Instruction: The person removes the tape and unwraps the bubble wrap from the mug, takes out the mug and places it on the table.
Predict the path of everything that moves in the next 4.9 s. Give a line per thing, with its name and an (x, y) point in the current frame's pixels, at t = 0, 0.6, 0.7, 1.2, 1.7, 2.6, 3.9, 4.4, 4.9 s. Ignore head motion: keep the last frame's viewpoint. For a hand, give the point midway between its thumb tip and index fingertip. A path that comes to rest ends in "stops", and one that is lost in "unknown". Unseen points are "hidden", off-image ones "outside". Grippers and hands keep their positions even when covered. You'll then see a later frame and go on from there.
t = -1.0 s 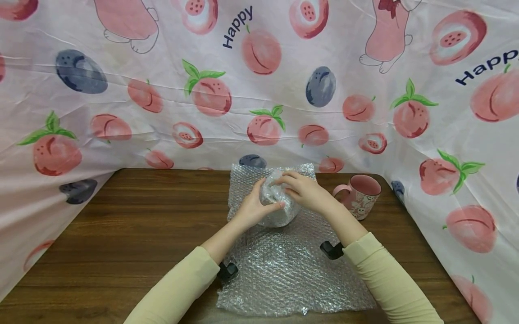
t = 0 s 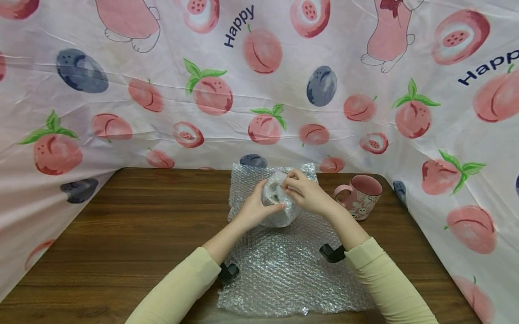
left hand: (266, 190) (267, 190) (267, 190) (265, 190) (265, 189) (265, 189) (264, 190) (260, 190) (256, 189)
right hand: (274, 191) (277, 192) (278, 191) (283, 184) (285, 179) (289, 171) (284, 189) stops

